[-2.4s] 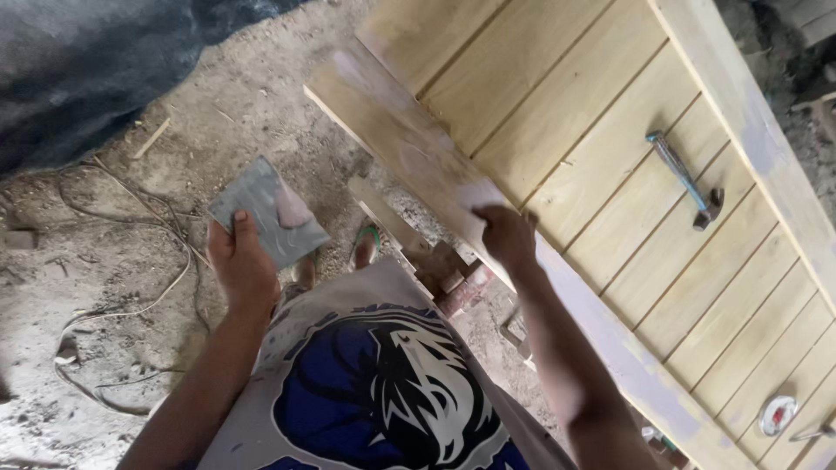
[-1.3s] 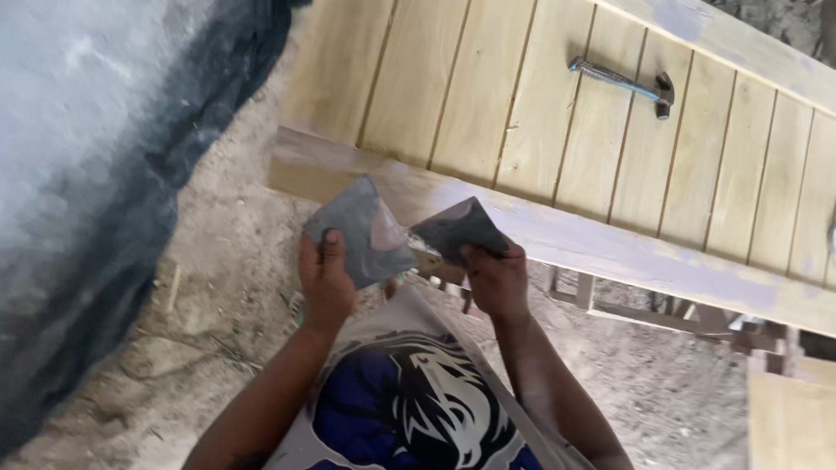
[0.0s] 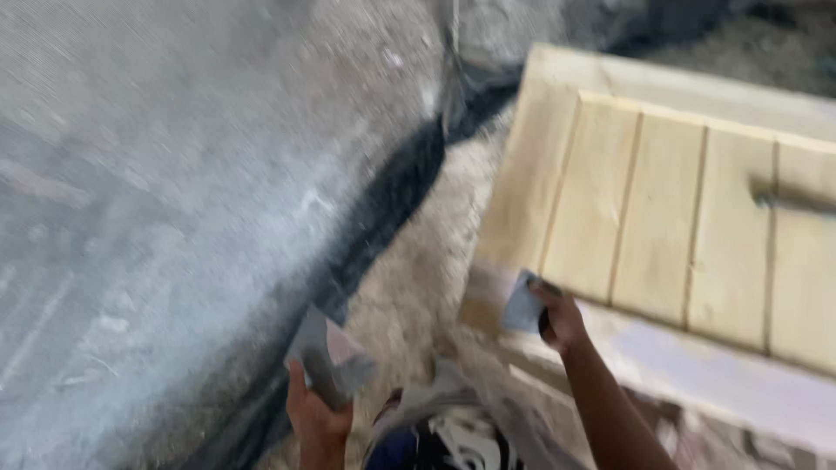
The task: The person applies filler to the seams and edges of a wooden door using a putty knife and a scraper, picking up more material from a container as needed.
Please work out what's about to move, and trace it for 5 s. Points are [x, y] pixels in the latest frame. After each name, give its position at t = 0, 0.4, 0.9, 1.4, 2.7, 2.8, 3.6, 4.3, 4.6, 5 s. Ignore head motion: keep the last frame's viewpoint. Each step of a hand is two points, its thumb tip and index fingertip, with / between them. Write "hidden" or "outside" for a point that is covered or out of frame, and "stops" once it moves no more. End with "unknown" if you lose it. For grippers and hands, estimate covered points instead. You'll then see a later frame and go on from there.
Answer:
large square metal scraper plate with pink filler: [328, 359] [313, 275] [365, 127] [459, 13] outside outside outside outside [654, 5] [700, 8]
small flat metal putty knife blade: [525, 304] [473, 232] [387, 116] outside [541, 39] [561, 79] [560, 103] [543, 82] [568, 96] [560, 57]
left hand: [290, 358]/[317, 343] [280, 273]/[301, 269] [343, 105]/[358, 113] [442, 1]/[445, 17] outside outside outside outside outside/[674, 4] outside/[715, 19]
right hand: [535, 284]/[531, 279] [476, 224]/[477, 212] [394, 123]/[390, 112] outside [540, 38]/[541, 41] [561, 74]/[561, 78] [546, 104]/[559, 102] [532, 79]/[542, 79] [552, 91]/[564, 91] [557, 52]/[570, 58]

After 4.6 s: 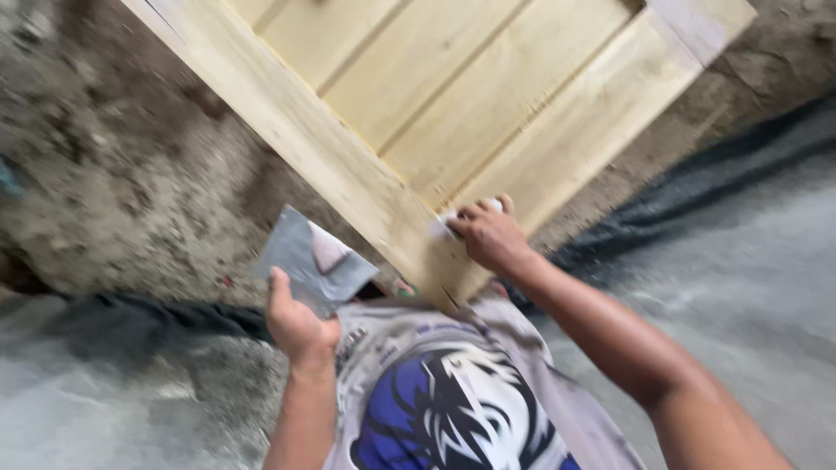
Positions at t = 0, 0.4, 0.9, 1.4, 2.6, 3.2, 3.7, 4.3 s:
large square metal scraper plate with pink filler: [313, 261] [270, 216] [313, 189] [304, 245] [288, 193] [301, 193] stops
small flat metal putty knife blade: [452, 223] [473, 259] [358, 281] [347, 275] [477, 248] [526, 252] [456, 237] [486, 277]
left hand: [272, 269]/[286, 248] [231, 205]/[258, 192] [280, 177]/[301, 171] [287, 247]/[310, 231] [264, 178]/[281, 172] [283, 175]/[297, 167] [272, 178]/[287, 173] [280, 175]/[297, 167]
right hand: [469, 240]/[451, 233] [470, 270]/[461, 250] [362, 281]/[358, 261] [342, 283]/[335, 266] [484, 252]/[487, 238] [519, 248]/[525, 238] [457, 233]/[473, 229] [489, 278]/[492, 265]

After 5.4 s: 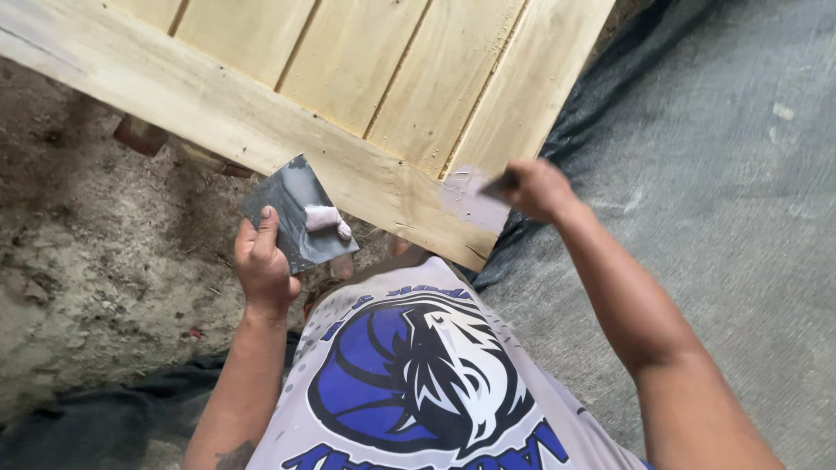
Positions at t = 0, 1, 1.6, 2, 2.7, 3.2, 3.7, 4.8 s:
large square metal scraper plate with pink filler: [298, 214] [439, 218] [452, 219] [402, 164] [388, 144] [310, 205] [268, 215] [448, 262]
small flat metal putty knife blade: [499, 187] [485, 190] [520, 182] [545, 144] [526, 156] [452, 209] [481, 200] [492, 316]
left hand: [266, 209]/[280, 196] [417, 191]/[431, 179] [427, 187]/[442, 171] [367, 152]/[386, 135] [352, 143]/[360, 123] [276, 205]/[280, 179] [232, 214]/[237, 185] [437, 247]/[449, 234]
right hand: [499, 191]/[507, 181] [503, 141]/[474, 133] [543, 133]/[468, 120] [557, 151]/[553, 124] [533, 167]/[522, 155] [464, 237]/[452, 215] [495, 216]/[483, 197] [489, 325]/[482, 317]

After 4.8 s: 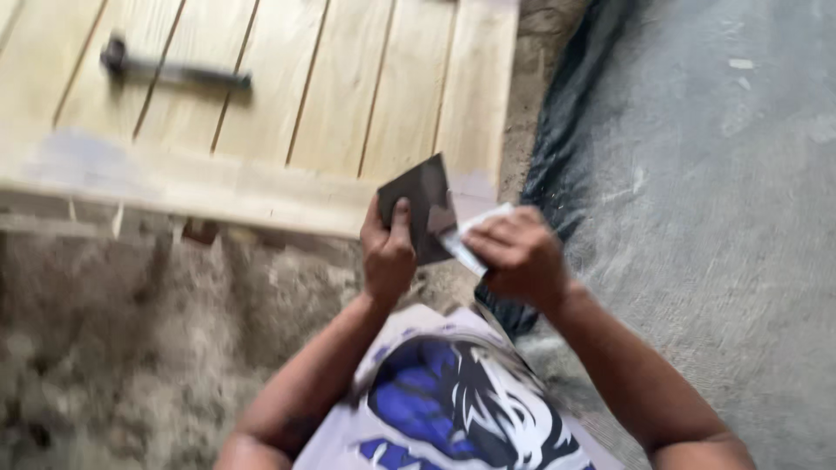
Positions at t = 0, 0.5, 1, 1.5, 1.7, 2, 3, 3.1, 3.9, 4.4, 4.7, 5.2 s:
large square metal scraper plate with pink filler: [421, 210] [442, 164] [407, 150] [373, 139] [368, 136] [363, 137] [354, 145] [357, 148] [365, 148] [385, 143] [379, 170] [316, 152]
small flat metal putty knife blade: [472, 240] [508, 251] [481, 274] [474, 276] [490, 260] [473, 248] [482, 254] [475, 253] [439, 239] [406, 206] [396, 192] [416, 238]
left hand: [405, 198]/[414, 189] [424, 151]/[431, 145] [392, 134]/[401, 135] [359, 120]/[370, 119] [355, 117]/[367, 118] [350, 117]/[362, 119] [343, 127]/[353, 129] [344, 130]/[355, 131] [348, 133]/[360, 134] [370, 129]/[383, 130] [374, 149]/[391, 148] [301, 136]/[317, 132]
right hand: [474, 251]/[463, 244] [514, 261]/[508, 243] [485, 288]/[473, 272] [475, 293]/[471, 278] [490, 269]/[495, 262] [457, 262]/[476, 251] [470, 272]/[492, 258] [462, 270]/[484, 253] [427, 256]/[442, 242] [403, 220]/[401, 197] [407, 207]/[407, 188] [412, 247]/[414, 235]

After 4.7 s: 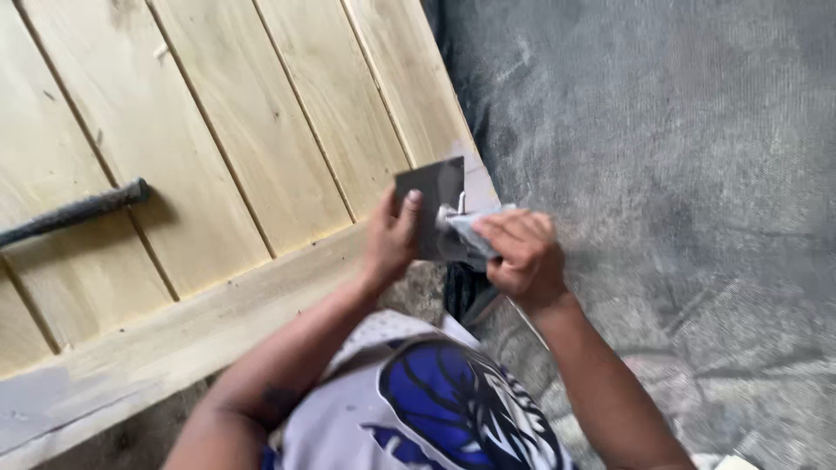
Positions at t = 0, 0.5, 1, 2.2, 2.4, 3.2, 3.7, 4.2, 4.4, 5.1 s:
large square metal scraper plate with pink filler: [431, 209] [361, 225] [313, 321] [417, 330] [314, 351] outside outside outside outside outside
small flat metal putty knife blade: [477, 232] [454, 234] [444, 216] [447, 311] [423, 338] [268, 375] [66, 376] [68, 374] [54, 365] outside
left hand: [417, 190]/[425, 177] [343, 219]/[343, 199] [282, 329]/[282, 312] [387, 322]/[397, 295] [270, 355]/[285, 321] outside outside outside outside outside
right hand: [499, 244]/[486, 224] [454, 245]/[449, 231] [446, 214]/[442, 212] [446, 303]/[421, 273] [423, 327]/[414, 319] [272, 379]/[260, 374] [89, 391]/[74, 371] [60, 362]/[56, 371] [72, 359]/[66, 371] outside

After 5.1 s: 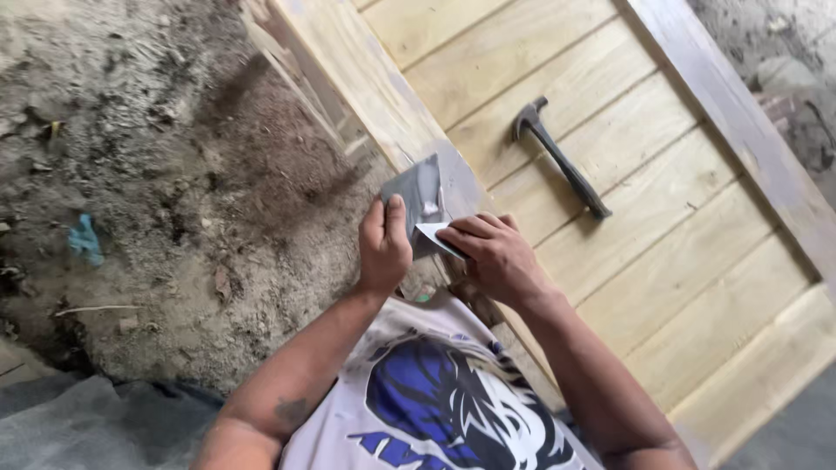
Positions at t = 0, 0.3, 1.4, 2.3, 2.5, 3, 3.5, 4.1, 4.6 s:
large square metal scraper plate with pink filler: [415, 202] [363, 139] [283, 116] [380, 180] [439, 152] [423, 131] [449, 122] [454, 131] [410, 56]
small flat metal putty knife blade: [440, 239] [456, 217] [418, 151] [493, 263] [528, 197] [504, 199] [463, 236] [461, 243] [402, 173]
left hand: [396, 195]/[404, 209] [331, 147]/[346, 171] [252, 109]/[270, 112] [357, 178]/[357, 153] [413, 140]/[428, 134] [397, 127]/[398, 121] [419, 108]/[438, 88] [416, 106]/[435, 95] [362, 77]/[397, 21]
right hand: [464, 253]/[440, 230] [462, 222]/[446, 212] [426, 152]/[417, 151] [513, 272]/[490, 260] [525, 215]/[542, 196] [519, 197]/[523, 162] [513, 174]/[472, 176] [487, 192]/[484, 174] [404, 188]/[401, 145]

